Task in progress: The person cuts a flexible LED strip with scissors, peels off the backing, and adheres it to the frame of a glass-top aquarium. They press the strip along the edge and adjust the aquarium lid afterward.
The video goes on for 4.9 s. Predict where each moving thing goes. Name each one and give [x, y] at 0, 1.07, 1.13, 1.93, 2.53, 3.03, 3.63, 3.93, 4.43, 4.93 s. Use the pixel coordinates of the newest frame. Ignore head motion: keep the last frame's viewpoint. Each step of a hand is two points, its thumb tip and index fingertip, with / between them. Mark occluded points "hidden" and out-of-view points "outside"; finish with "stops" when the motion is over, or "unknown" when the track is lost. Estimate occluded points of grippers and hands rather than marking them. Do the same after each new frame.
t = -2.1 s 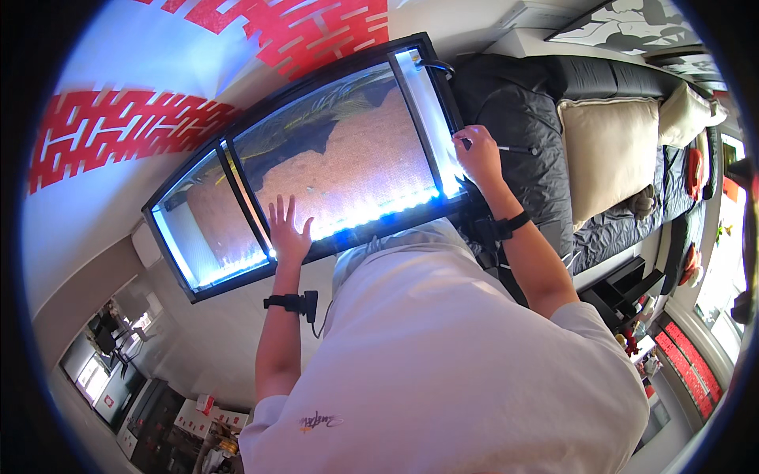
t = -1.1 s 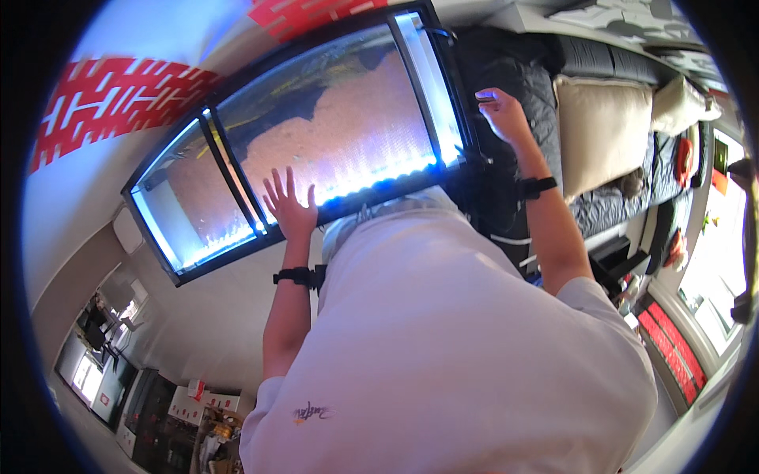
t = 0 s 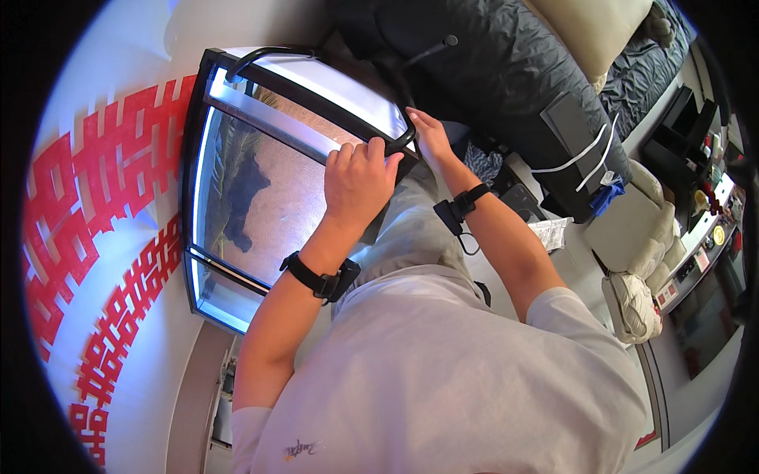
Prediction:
black aquarium hose: [407, 133] [398, 133] [397, 133] [393, 130] [376, 135] [366, 132] [367, 130] [368, 125] [367, 121] [359, 123]
left hand: [395, 157]/[379, 150] [409, 153]/[381, 152] [406, 153]/[379, 150] [419, 144]/[396, 132] [397, 144]/[379, 140] [388, 122]/[376, 111] [388, 119]/[380, 106] [392, 120]/[381, 108] [383, 126]/[374, 119] [383, 115]/[369, 113]
right hand: [411, 113]/[404, 108] [415, 111]/[415, 101] [413, 111]/[413, 99] [406, 103]/[399, 91] [375, 92]/[376, 97] [377, 99]/[379, 102] [378, 96]/[374, 98] [385, 103]/[376, 96] [381, 101]/[375, 101] [378, 94]/[380, 95]

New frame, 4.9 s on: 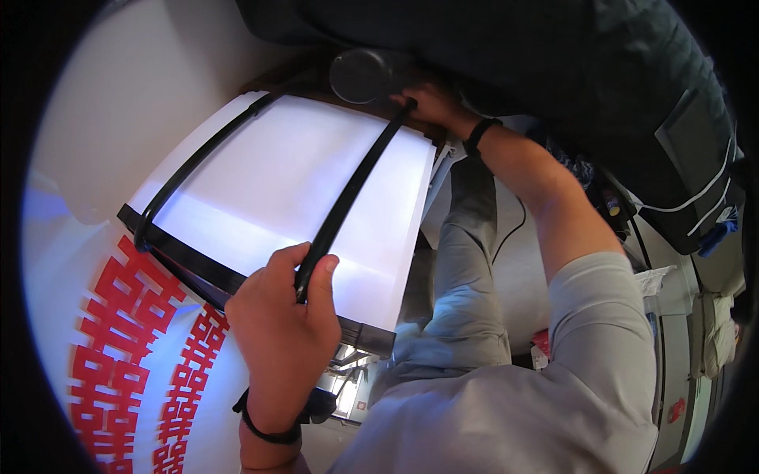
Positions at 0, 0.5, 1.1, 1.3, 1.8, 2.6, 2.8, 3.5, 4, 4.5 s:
black aquarium hose: [352, 192] [352, 195] [349, 202] [345, 201] [343, 196] [322, 334] [326, 313] stops
left hand: [327, 258]/[306, 257] [329, 278]/[305, 261] [326, 294]/[308, 264] [327, 289]/[308, 265] [330, 278]/[309, 263] [309, 324]/[294, 301] [325, 305]/[303, 280] [293, 298]/[294, 276] [275, 315]/[267, 292] [360, 323]/[324, 301]
right hand: [397, 104]/[402, 102] [400, 112]/[400, 108] [398, 117]/[392, 115] [388, 110]/[393, 111] [391, 96]/[399, 100] [414, 199]/[395, 172] [363, 270]/[337, 247] [375, 261]/[345, 224] [446, 233]/[426, 205] [380, 334]/[375, 318]

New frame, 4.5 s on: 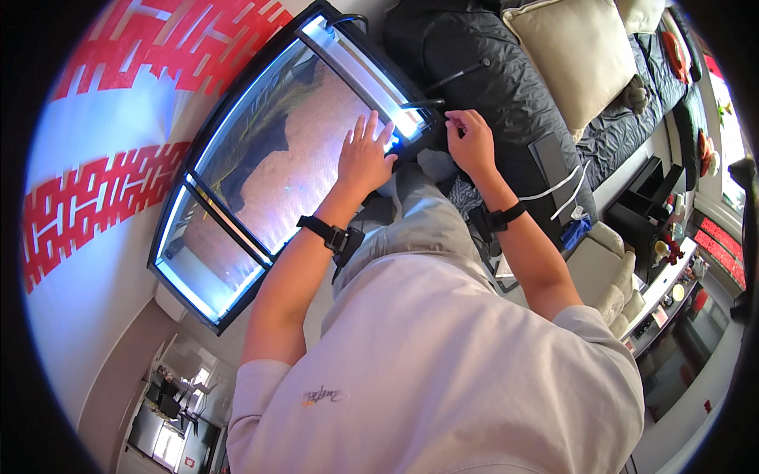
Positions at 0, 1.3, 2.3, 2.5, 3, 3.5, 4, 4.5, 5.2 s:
black aquarium hose: [429, 104] [428, 102] [423, 106] [423, 106] [423, 106] [423, 106] [423, 106] [413, 97] [427, 102]
left hand: [392, 155]/[392, 124] [357, 123]/[335, 93] [372, 108]/[337, 73] [373, 105]/[338, 72] [373, 107]/[338, 70] [378, 107]/[341, 68] [364, 120]/[330, 87] [288, 217]/[260, 200] [296, 232]/[272, 208]
right hand: [446, 123]/[447, 116] [432, 97]/[435, 88] [348, 23]/[344, 16] [347, 24]/[343, 18] [347, 24]/[342, 17] [347, 23]/[344, 15] [364, 28]/[358, 13] [402, 102]/[400, 86] [389, 166]/[388, 151]

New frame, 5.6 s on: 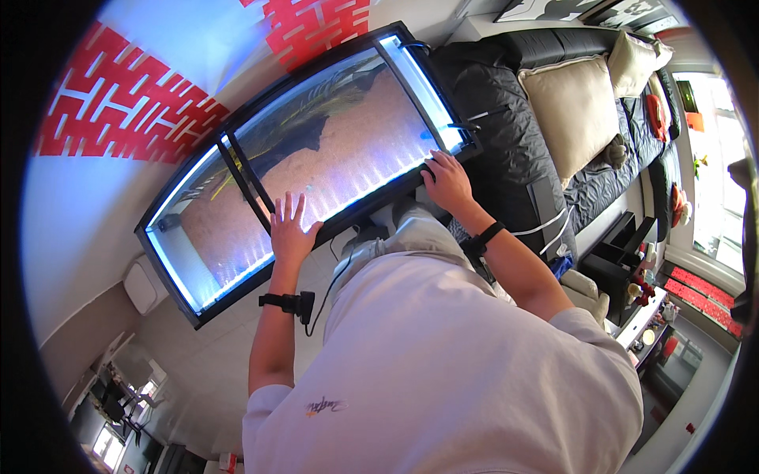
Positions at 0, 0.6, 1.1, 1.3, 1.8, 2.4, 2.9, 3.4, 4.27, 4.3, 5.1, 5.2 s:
right hand: [426, 172]/[428, 162] [427, 170]/[429, 161] [425, 174]/[427, 160] [424, 177]/[427, 162] [446, 170]/[449, 160] [481, 158]/[480, 151] [490, 204]/[488, 207] [464, 185]/[461, 187] [457, 327]/[455, 325] [456, 332]/[454, 329] [489, 398]/[488, 394] [504, 393]/[502, 389]

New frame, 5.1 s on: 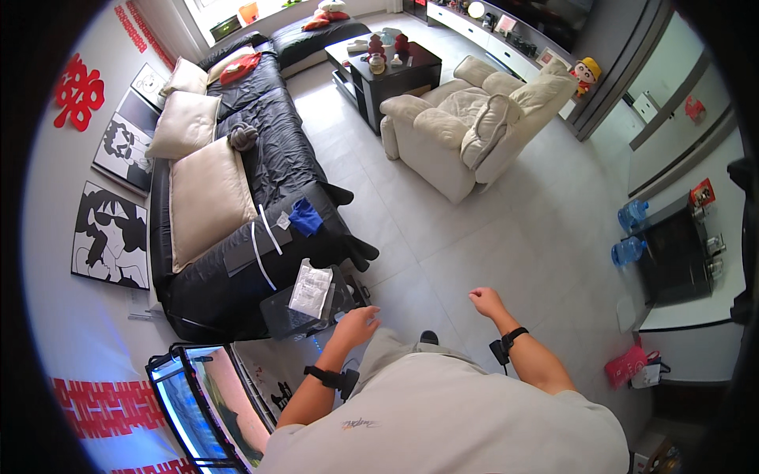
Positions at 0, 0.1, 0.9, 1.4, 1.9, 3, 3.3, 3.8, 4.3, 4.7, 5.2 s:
red-handled scissors: hidden hidden [350, 61] [350, 61] [350, 61] [337, 48] [325, 49] [296, 87] [349, 59] [358, 87] [373, 116]
left hand: [378, 322]/[377, 311] [386, 301]/[384, 292] [352, 120]/[350, 121] [295, 106]/[292, 110] [286, 61]/[286, 62] [291, 41]/[294, 42] [318, 35]/[322, 36] [324, 55]/[330, 58] [347, 62]/[351, 74] [359, 89]/[361, 99] [370, 118]/[376, 127]
right hand: [469, 296]/[470, 295] [459, 277]/[459, 276] [431, 138]/[432, 142] [337, 74]/[339, 77] [330, 64]/[331, 67] [333, 53]/[334, 57] [328, 53]/[321, 58] [301, 96]/[295, 97] [342, 56]/[348, 63] [309, 132]/[309, 137] [273, 225]/[267, 234]

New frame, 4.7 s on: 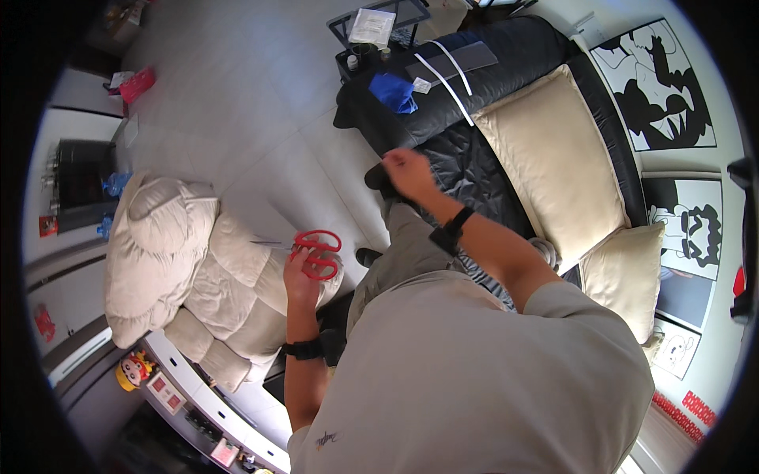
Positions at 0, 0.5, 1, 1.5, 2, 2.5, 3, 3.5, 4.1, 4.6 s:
red-handled scissors: [305, 251] [292, 211] [289, 159] [272, 158] [255, 118] [225, 73] [215, 57] [217, 26] outside [234, 7]
white flexible strip: [446, 87] [439, 81] [428, 98] [456, 74] [453, 72] [406, 79] [375, 33] [316, 15] outside [290, 7]
white flexible strip: [455, 65] [455, 65] [455, 65] [446, 62] [456, 61] [414, 72] [379, 39] [326, 19] outside [300, 16]
left hand: [305, 250]/[305, 234] [294, 206]/[292, 201] [294, 151]/[292, 152] [277, 150]/[277, 151] [256, 114]/[261, 114] [227, 74]/[232, 72] [216, 57]/[222, 57] [219, 26]/[222, 27] [243, 2]/[244, 4] [237, 9]/[238, 11]
right hand: [387, 166]/[388, 163] [446, 101]/[452, 93] [428, 95]/[433, 104] [463, 82]/[475, 85] [469, 84]/[472, 88] [427, 82]/[432, 91] [384, 42]/[383, 42] [331, 21]/[331, 27] outside/[290, 16] [301, 17]/[304, 17]

